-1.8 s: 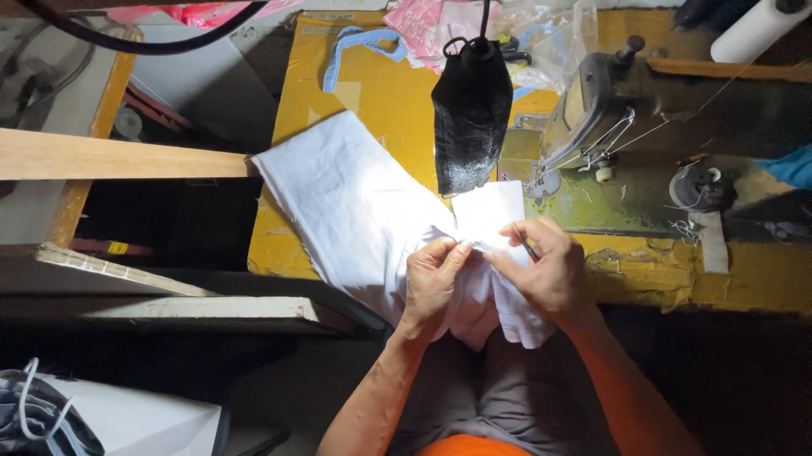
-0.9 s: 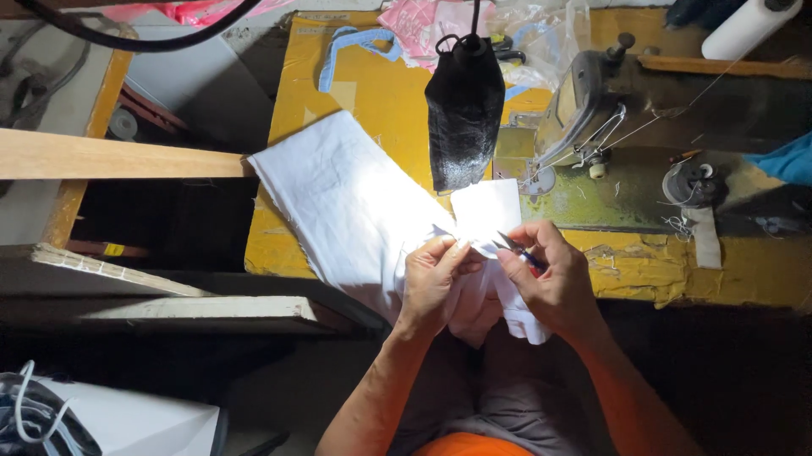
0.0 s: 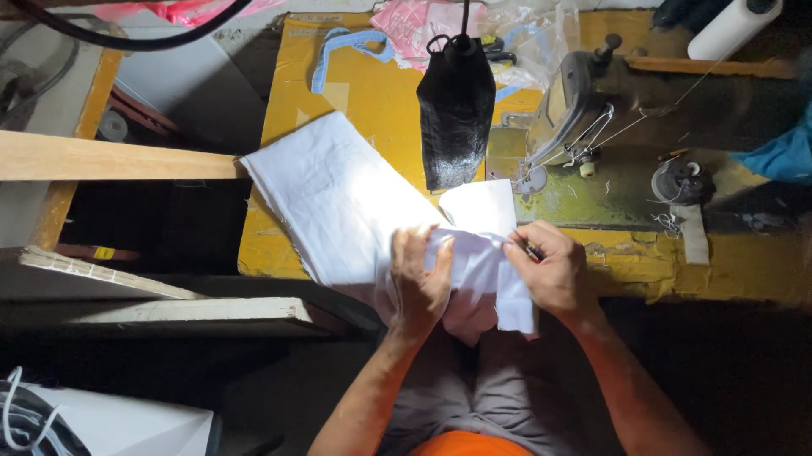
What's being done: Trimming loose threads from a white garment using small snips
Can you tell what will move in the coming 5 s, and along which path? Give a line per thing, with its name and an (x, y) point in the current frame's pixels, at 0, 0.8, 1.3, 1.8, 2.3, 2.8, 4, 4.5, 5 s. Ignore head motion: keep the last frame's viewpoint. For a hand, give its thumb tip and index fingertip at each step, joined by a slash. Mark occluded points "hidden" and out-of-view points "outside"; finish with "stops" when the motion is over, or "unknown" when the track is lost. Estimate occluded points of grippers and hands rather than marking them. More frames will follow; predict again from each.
small red and blue thread snips: (529, 248) (534, 222) (527, 223) (529, 223) (529, 228) (513, 238) (524, 277) (550, 237) (519, 266)
left hand: (446, 240)/(437, 224) (473, 235)/(471, 230) (476, 241)/(464, 241) (464, 248)/(465, 236) (467, 238)/(459, 243) (472, 239)/(470, 239) (460, 233)/(463, 232) (473, 242)/(464, 235) (472, 235)/(460, 238)
right hand: (505, 245)/(509, 247) (492, 232)/(497, 229) (490, 234)/(494, 230) (490, 228)/(494, 232) (490, 246)/(492, 235) (484, 244)/(484, 244) (508, 276)/(515, 271) (514, 235)/(512, 246) (495, 264)/(506, 254)

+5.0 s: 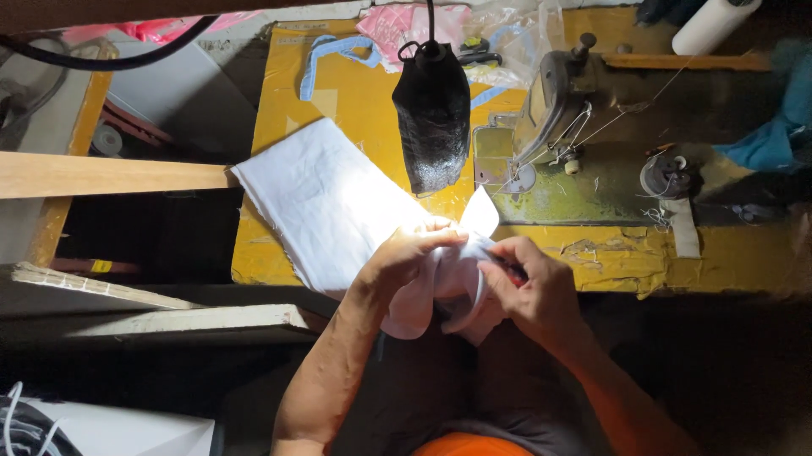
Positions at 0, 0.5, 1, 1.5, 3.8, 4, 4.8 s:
white garment: (370, 225) (370, 227) (368, 227) (400, 261) (485, 292) (490, 278) (465, 266)
small red and blue thread snips: (507, 265) (508, 258) (507, 243) (532, 231) hidden hidden hidden
left hand: (462, 236)/(450, 239) (457, 244)/(448, 242) (457, 243)/(462, 243) (422, 245)/(421, 246) (307, 178)/(305, 159) (310, 134)/(306, 115) (428, 215)/(429, 219)
right hand: (483, 264)/(493, 253) (484, 252)/(490, 250) (483, 243)/(493, 234) (502, 244)/(504, 248) unknown

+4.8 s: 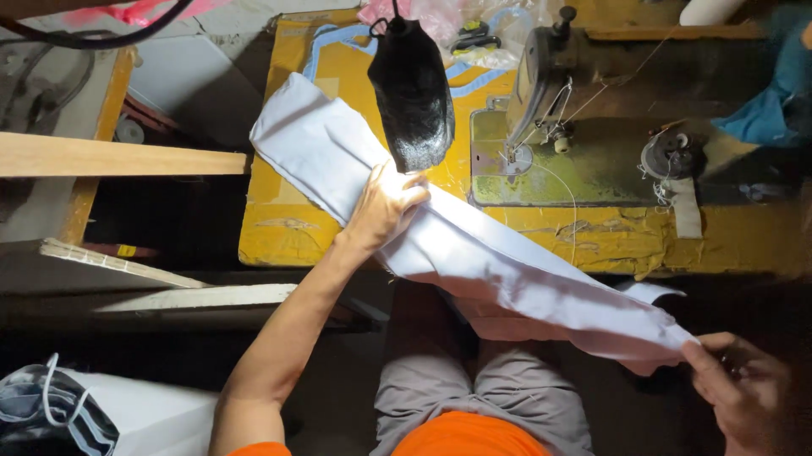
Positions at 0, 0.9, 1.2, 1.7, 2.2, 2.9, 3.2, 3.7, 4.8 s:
white garment: (457, 247) (454, 245) (470, 249) (463, 243) (438, 236) (408, 226) (402, 225) (402, 224) (383, 227)
small red and blue thread snips: hidden (698, 373) (700, 379) hidden hidden (519, 278) (494, 264) (497, 262) (575, 222)
left hand: (420, 198)/(421, 201) (444, 229)/(448, 221) (470, 251)/(477, 240) (462, 243)/(467, 240) (493, 270)/(493, 289) (479, 278)/(483, 288) (475, 281)/(481, 286) (474, 284)/(481, 283) (319, 119)/(322, 125)
right hand: (688, 342)/(687, 353) (663, 365)/(662, 373) (668, 362)/(666, 366) (659, 352)/(659, 360) (649, 398)/(652, 404) (493, 280)/(490, 274) (472, 264)/(475, 269) (473, 266)/(478, 270) (453, 323)/(483, 280)

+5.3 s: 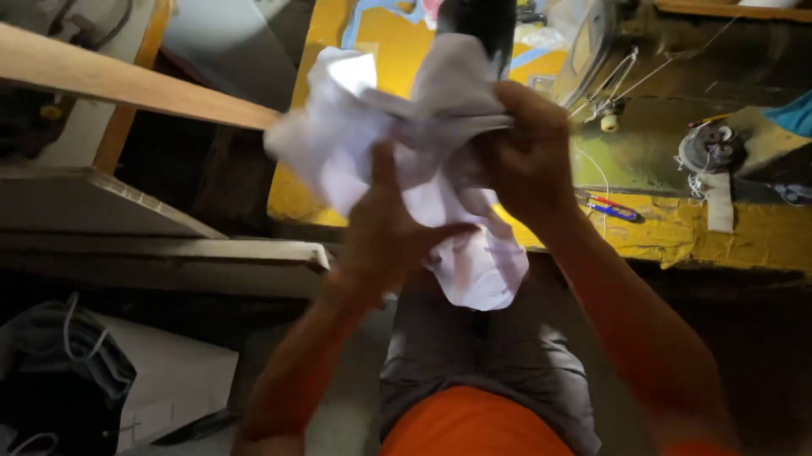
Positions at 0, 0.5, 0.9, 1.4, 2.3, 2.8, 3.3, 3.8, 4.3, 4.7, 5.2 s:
white garment: (412, 165) (371, 116) (367, 126) (413, 167) (423, 169) (441, 170) (441, 154) (416, 136) (403, 124) stops
small red and blue thread snips: (609, 208) (609, 208) (609, 208) (609, 208) (609, 208) (609, 208) (609, 208) (596, 202) (620, 197) (570, 236) (566, 223)
left hand: (429, 193)/(366, 123) (325, 58)/(281, 57) (374, 142)/(378, 126) (404, 95)/(405, 103) (425, 65)/(419, 70) outside (542, 202)/(537, 222) (530, 210)/(519, 224) (515, 177)/(520, 188) (513, 172)/(504, 183) (526, 195)/(522, 209)
right hand: (490, 129)/(479, 123) (494, 298)/(497, 292) (464, 281)/(462, 276) (559, 308)/(569, 303) (554, 310)/(553, 305) (614, 291)/(613, 300) (619, 252)/(620, 246) (603, 214)/(609, 195) (635, 203)/(631, 204) (561, 227)/(569, 229) (558, 216)/(564, 219)

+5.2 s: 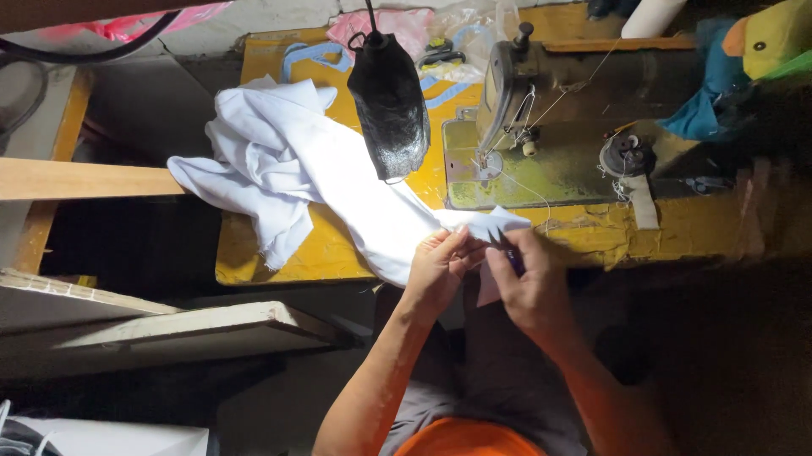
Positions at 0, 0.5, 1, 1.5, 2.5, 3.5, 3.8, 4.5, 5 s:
small red and blue thread snips: (507, 248) (489, 247) (492, 244) (508, 247) (492, 251) (493, 252) (491, 251) (507, 238) (524, 234)
left hand: (466, 227)/(465, 240) (467, 226)/(460, 251) (472, 226)/(474, 244) (465, 230)/(475, 239) (472, 231)/(478, 244) (471, 233)/(479, 245) (473, 232)/(484, 242) (419, 209)/(422, 224) (456, 213)/(456, 226)
right hand: (495, 247)/(502, 248) (474, 241)/(480, 243) (478, 239)/(482, 245) (493, 237)/(500, 246) (478, 246)/(484, 251) (481, 246)/(485, 252) (480, 244)/(485, 249) (504, 234)/(497, 226) (499, 235)/(512, 208)

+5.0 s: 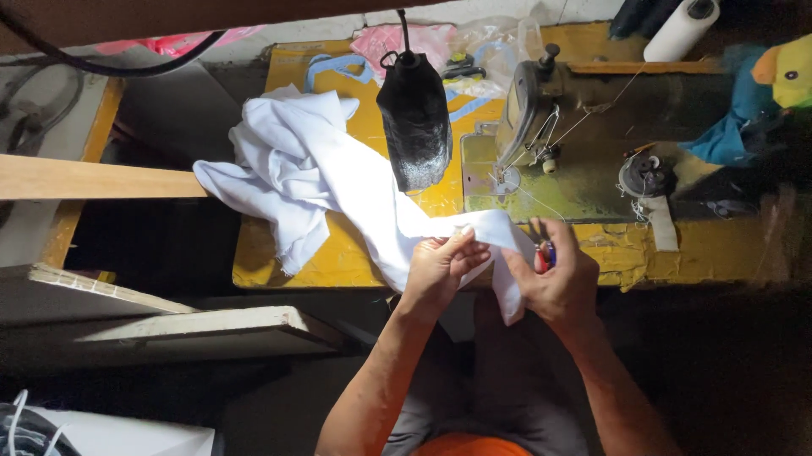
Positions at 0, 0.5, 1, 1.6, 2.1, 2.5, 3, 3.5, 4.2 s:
small red and blue thread snips: (542, 253) (501, 257) (499, 257) (497, 256) (496, 258) (496, 259) (497, 253) (508, 253) (519, 272)
left hand: (473, 230)/(473, 243) (477, 235)/(481, 244) (479, 237)/(483, 245) (482, 240)/(486, 246) (477, 241)/(481, 252) (478, 244)/(480, 258) (481, 243)/(482, 261) (482, 248)/(484, 259) (469, 253)/(463, 243)
right hand: (517, 254)/(531, 228) (487, 249)/(491, 254) (485, 250)/(488, 254) (490, 250)/(489, 255) (484, 252)/(489, 259) (487, 253)/(486, 259) (486, 255)/(484, 260) (482, 258)/(484, 235) (507, 257)/(498, 250)

